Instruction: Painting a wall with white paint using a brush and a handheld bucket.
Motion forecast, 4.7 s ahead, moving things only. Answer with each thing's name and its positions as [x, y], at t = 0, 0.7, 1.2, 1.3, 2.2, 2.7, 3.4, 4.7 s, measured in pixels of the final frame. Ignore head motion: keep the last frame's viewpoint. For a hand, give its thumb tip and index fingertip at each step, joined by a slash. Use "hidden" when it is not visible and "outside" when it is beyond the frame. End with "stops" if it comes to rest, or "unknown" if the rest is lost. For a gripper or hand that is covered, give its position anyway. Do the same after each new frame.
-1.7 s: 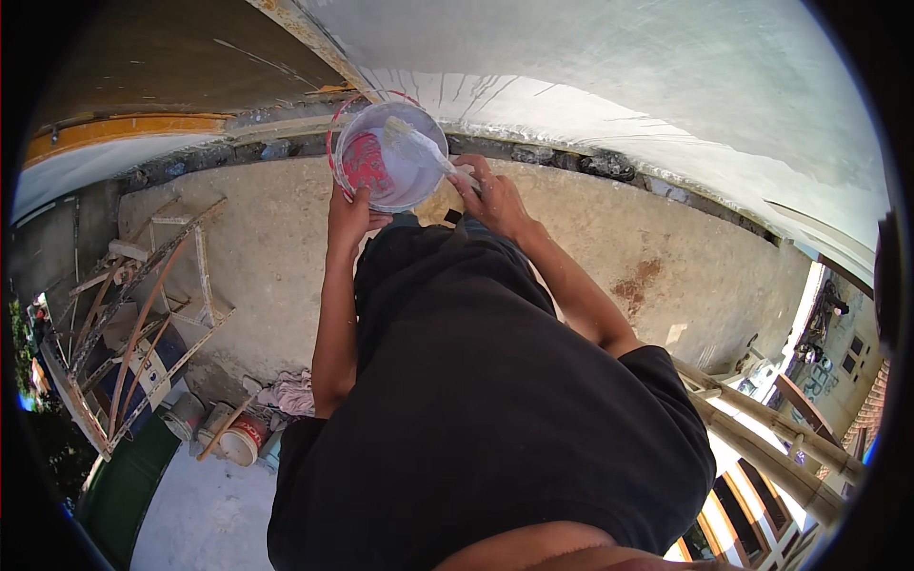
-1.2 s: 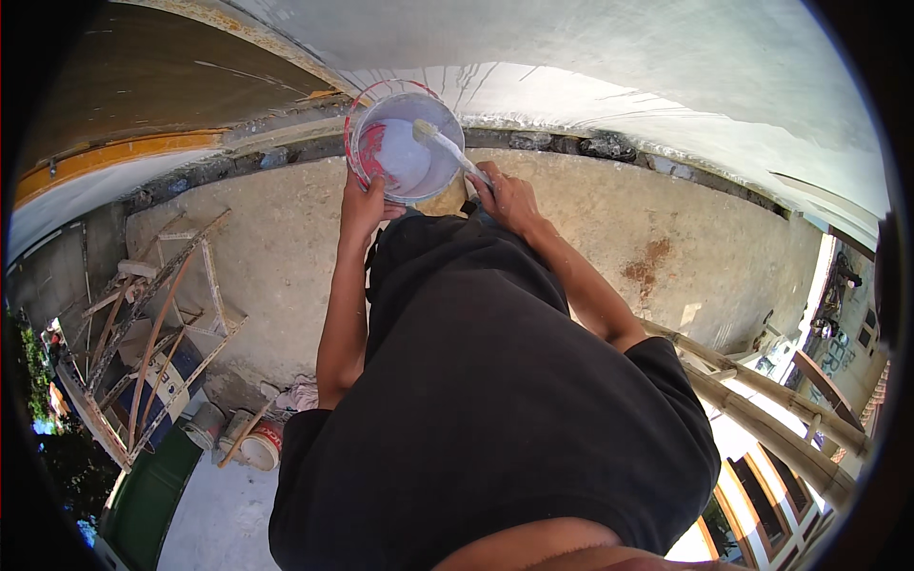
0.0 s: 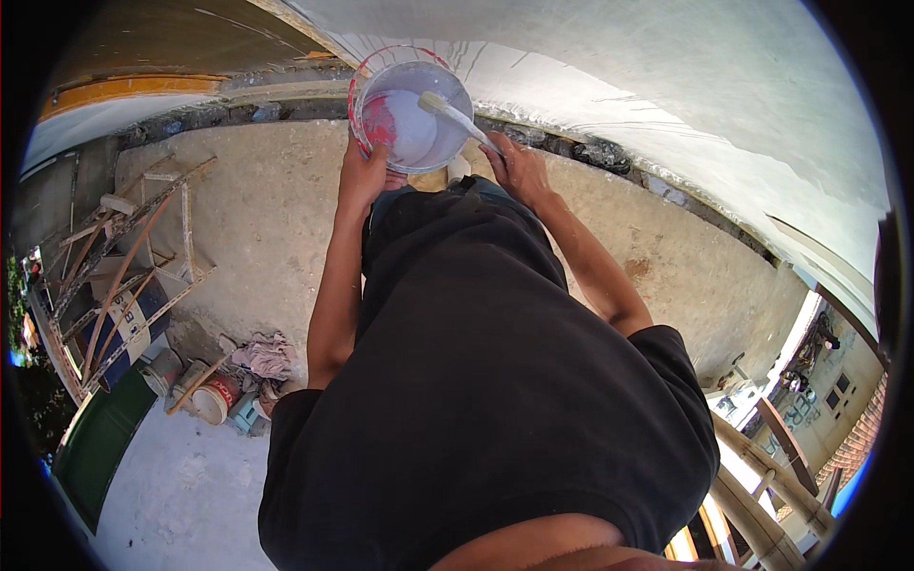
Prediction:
small plastic paint bucket with red handle: [414, 117] [408, 131] [388, 135] [378, 138] [347, 129] [339, 130] [372, 130] [453, 142]
wide paint-covered brush: [456, 116] [447, 131] [427, 136] [416, 141] [388, 138] [384, 142] [410, 140] [490, 149]
left hand: [384, 146]/[373, 126] [384, 158]/[353, 140] [361, 164]/[340, 142] [350, 167]/[330, 144] [314, 153]/[305, 129] [308, 152]/[296, 125] [337, 148]/[333, 123] [424, 163]/[403, 140]
right hand: [486, 150]/[491, 136] [478, 161]/[480, 147] [461, 162]/[462, 150] [451, 164]/[453, 153] [421, 164]/[425, 153] [405, 171]/[412, 163] [436, 169]/[441, 160] [519, 178]/[525, 171]

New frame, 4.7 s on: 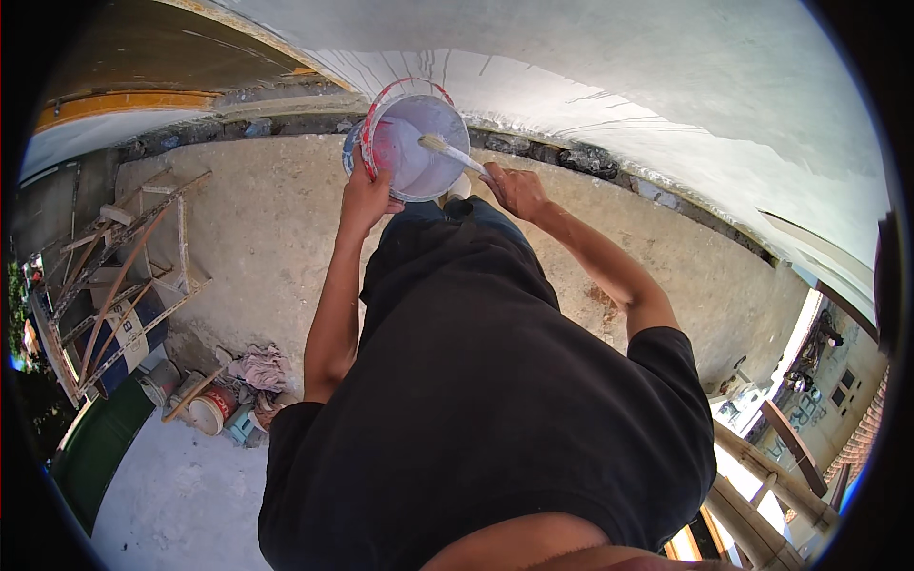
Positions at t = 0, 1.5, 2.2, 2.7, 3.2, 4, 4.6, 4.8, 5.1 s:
small plastic paint bucket with red handle: [414, 147] [419, 157] [511, 155] [541, 153] [541, 154] [535, 160] [569, 153] [545, 148] [488, 162]
wide paint-covered brush: [454, 153] [467, 158] [551, 161] [570, 162] [566, 161] [569, 174] [677, 166] [737, 159] [783, 202]
left hand: [385, 169]/[367, 148] [388, 186]/[372, 157] [488, 175]/[477, 165] [518, 177]/[503, 158] [514, 174]/[494, 150] [508, 179]/[499, 156] [550, 163]/[534, 150] [528, 158]/[512, 149] [479, 173]/[466, 167]
right hand: [484, 180]/[490, 173] [492, 187]/[497, 181] [574, 187]/[576, 174] [590, 191]/[592, 183] [585, 194]/[587, 184] [587, 207]/[591, 198] [677, 199]/[678, 190] [737, 189]/[739, 187] [773, 218]/[773, 218]

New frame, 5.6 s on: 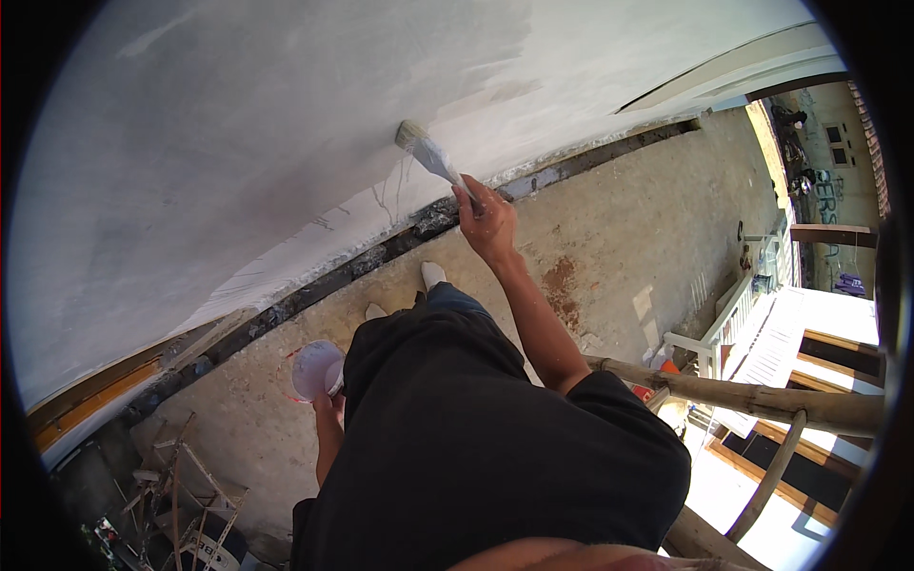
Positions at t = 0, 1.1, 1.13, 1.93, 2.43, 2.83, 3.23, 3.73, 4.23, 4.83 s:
small plastic paint bucket with red handle: [320, 371] [315, 358] [315, 359] [308, 352] [308, 342] [311, 339] [313, 327] [319, 309] [336, 292] [336, 294]
wide paint-covered brush: [433, 157] [507, 141] [517, 139] [448, 167] [457, 164] [518, 115] [537, 103] [487, 118] [463, 124] [558, 73]
left hand: [322, 384]/[323, 378] [317, 370]/[320, 367] [316, 369]/[319, 366] [309, 364]/[314, 360] [305, 349]/[306, 352] [309, 349]/[307, 353] [306, 345]/[301, 344] [307, 327]/[298, 328] [322, 314]/[314, 308] [324, 313]/[316, 310]
right hand: [467, 187]/[472, 176] [504, 178]/[510, 173] [517, 172]/[523, 169] [470, 195]/[474, 189] [488, 188]/[493, 178] [542, 156]/[549, 140] [554, 144]/[561, 131] [523, 161]/[532, 141] [493, 172]/[500, 150] [588, 125]/[595, 108]

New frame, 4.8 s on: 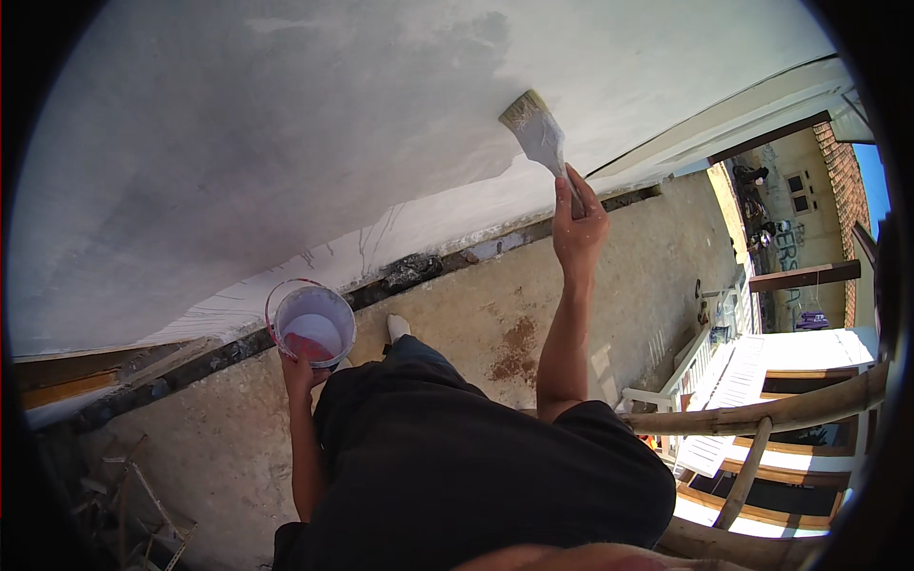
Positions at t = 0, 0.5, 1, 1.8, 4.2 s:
small plastic paint bucket with red handle: [314, 327] [321, 321] [342, 305] [343, 313] [360, 314]
wide paint-covered brush: [541, 138] [558, 136] [384, 299] [375, 307] [388, 320]
left hand: [301, 343]/[291, 340] [308, 340]/[295, 333] [318, 335]/[301, 315] [317, 351]/[297, 325] unknown
right hand: [562, 182]/[568, 169] [565, 180]/[567, 169] [410, 304]/[420, 294] [385, 300]/[401, 290] [397, 316]/[401, 313]

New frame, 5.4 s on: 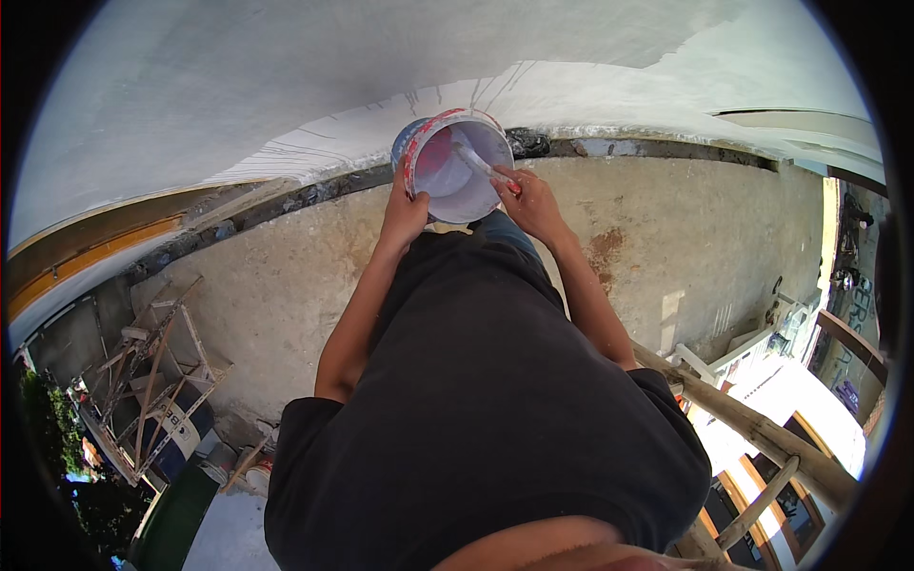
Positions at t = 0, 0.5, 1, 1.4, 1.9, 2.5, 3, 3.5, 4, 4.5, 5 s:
small plastic paint bucket with red handle: [457, 168] [457, 161] [466, 150] [485, 145] [500, 153] [496, 150] [495, 149] stops
wide paint-covered brush: [478, 161] [465, 161] [508, 138] [522, 150] [529, 157] [530, 150] [524, 150] [524, 151] [525, 148] [521, 151] [525, 138]
left hand: [424, 195]/[409, 158] [427, 190]/[411, 156] [442, 182]/[426, 151] [463, 174]/[446, 149] [473, 179]/[454, 154] [473, 177]/[452, 156] [471, 176]/[445, 154] stops
right hand: [498, 182]/[497, 172] [484, 176]/[488, 165] [537, 177]/[537, 159] [553, 184]/[550, 166] [558, 184]/[558, 170] [559, 179]/[557, 165] [556, 180]/[554, 165] [556, 180]/[556, 164] [556, 178]/[555, 162] [555, 177]/[553, 161] [556, 169]/[555, 153]

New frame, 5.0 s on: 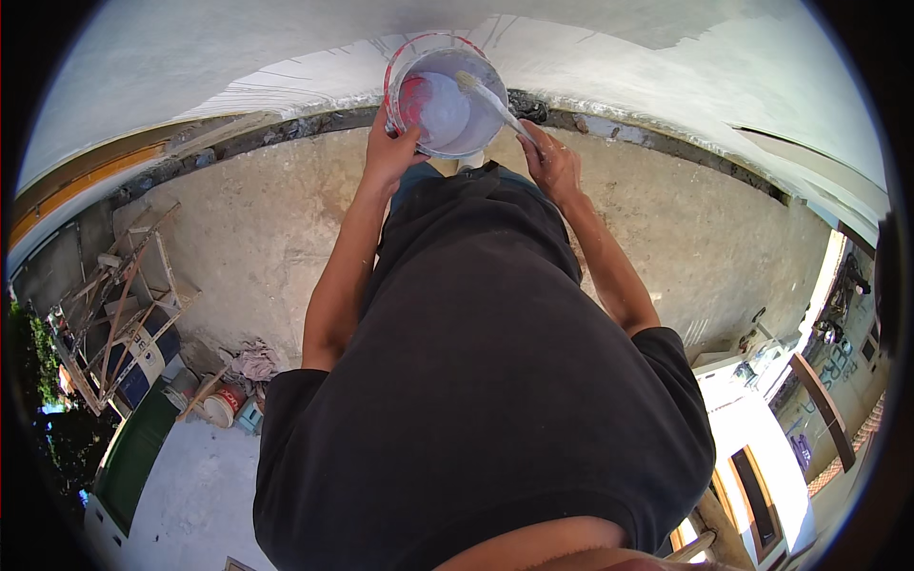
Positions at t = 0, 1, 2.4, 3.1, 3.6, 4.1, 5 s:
small plastic paint bucket with red handle: [448, 103] [365, 113] [341, 106] [280, 253] [286, 237] [267, 208] [346, 119]
wide paint-covered brush: [490, 100] [395, 118] [479, 71] [668, 91] [431, 55] [584, 68] [502, 57]
left hand: [417, 127]/[397, 104] [339, 144]/[318, 115] [315, 139]/[307, 128] [280, 258]/[287, 261] [285, 260]/[289, 261] [252, 218]/[259, 222] [322, 147]/[313, 141]
right hand: [521, 139]/[524, 121] [435, 144]/[435, 127] [493, 110]/[501, 105] [651, 110]/[654, 115] [460, 88]/[466, 79] [572, 96]/[578, 98] [510, 90]/[521, 91]

